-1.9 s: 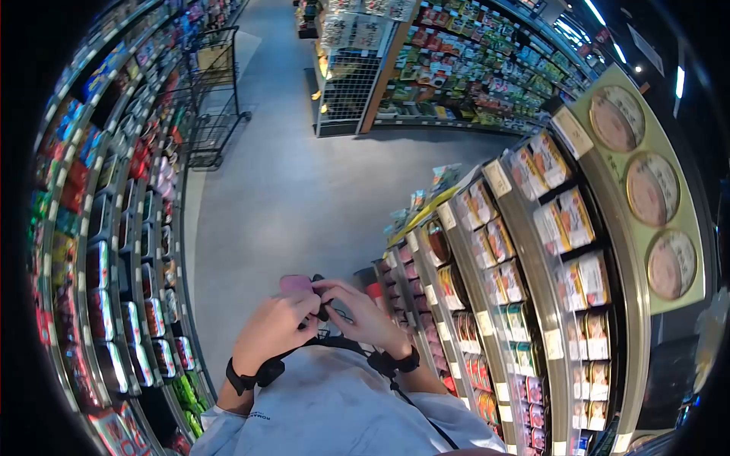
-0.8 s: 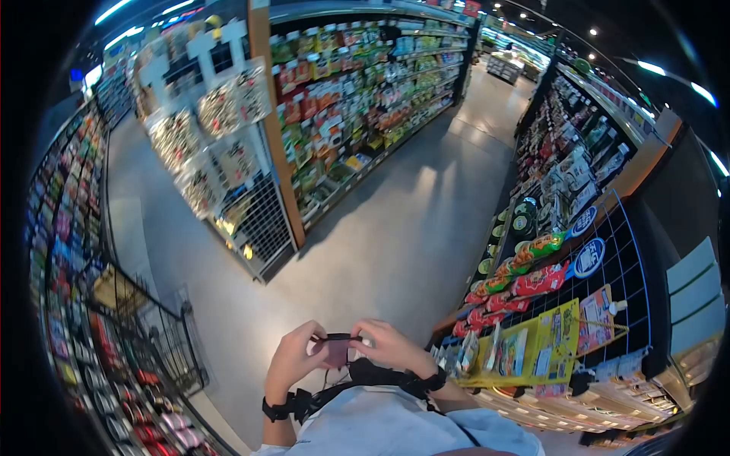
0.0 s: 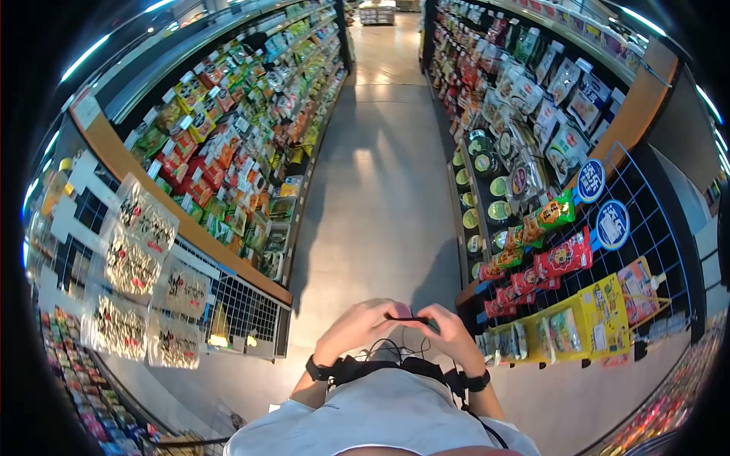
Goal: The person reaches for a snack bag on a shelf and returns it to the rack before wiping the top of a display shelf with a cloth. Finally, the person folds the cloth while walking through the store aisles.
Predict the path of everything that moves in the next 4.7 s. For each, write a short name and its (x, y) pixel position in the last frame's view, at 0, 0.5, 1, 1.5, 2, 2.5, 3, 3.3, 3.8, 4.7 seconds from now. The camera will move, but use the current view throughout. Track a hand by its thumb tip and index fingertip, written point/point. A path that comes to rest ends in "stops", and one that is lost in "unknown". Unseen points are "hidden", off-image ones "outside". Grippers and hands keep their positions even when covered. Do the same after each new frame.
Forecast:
pink cloth with black trim: (404, 316) (390, 362) outside outside outside (649, 418) (682, 373) (687, 351) (691, 307) (688, 245)
left hand: (396, 323)/(398, 313) (385, 353)/(396, 349) (461, 452)/(468, 445) outside outside (654, 407)/(641, 417) (678, 372)/(680, 370) (683, 351)/(685, 349) (688, 308)/(688, 304) (688, 247)/(687, 245)
right hand: (421, 325)/(423, 315) (409, 378)/(418, 368) outside outside outside (650, 427)/(651, 423) (682, 384)/(683, 380) (690, 357)/(690, 355) (695, 307)/(694, 305) (689, 247)/(689, 242)

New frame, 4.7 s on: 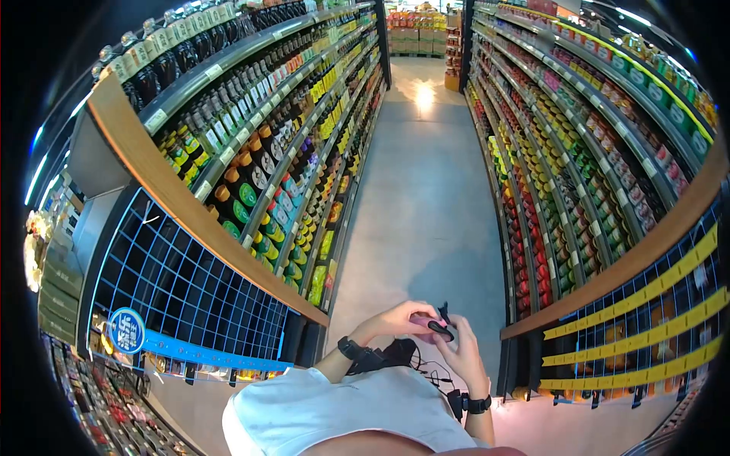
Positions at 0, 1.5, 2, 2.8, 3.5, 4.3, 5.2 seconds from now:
pink cloth with black trim: (432, 327) (470, 121) (472, 101) (462, 75) (469, 66) (466, 64) (481, 81)
left hand: (431, 334)/(441, 324) (463, 119)/(462, 118) (469, 101)/(467, 102) (456, 77)/(455, 78) (465, 61)/(466, 61) (463, 64)/(466, 64) (483, 76)/(485, 76)
right hand: (438, 336)/(447, 319) (479, 123)/(475, 121) (477, 103)/(477, 102) (467, 73)/(466, 72) (474, 68)/(475, 69) (469, 61)/(472, 63) (479, 86)/(485, 84)

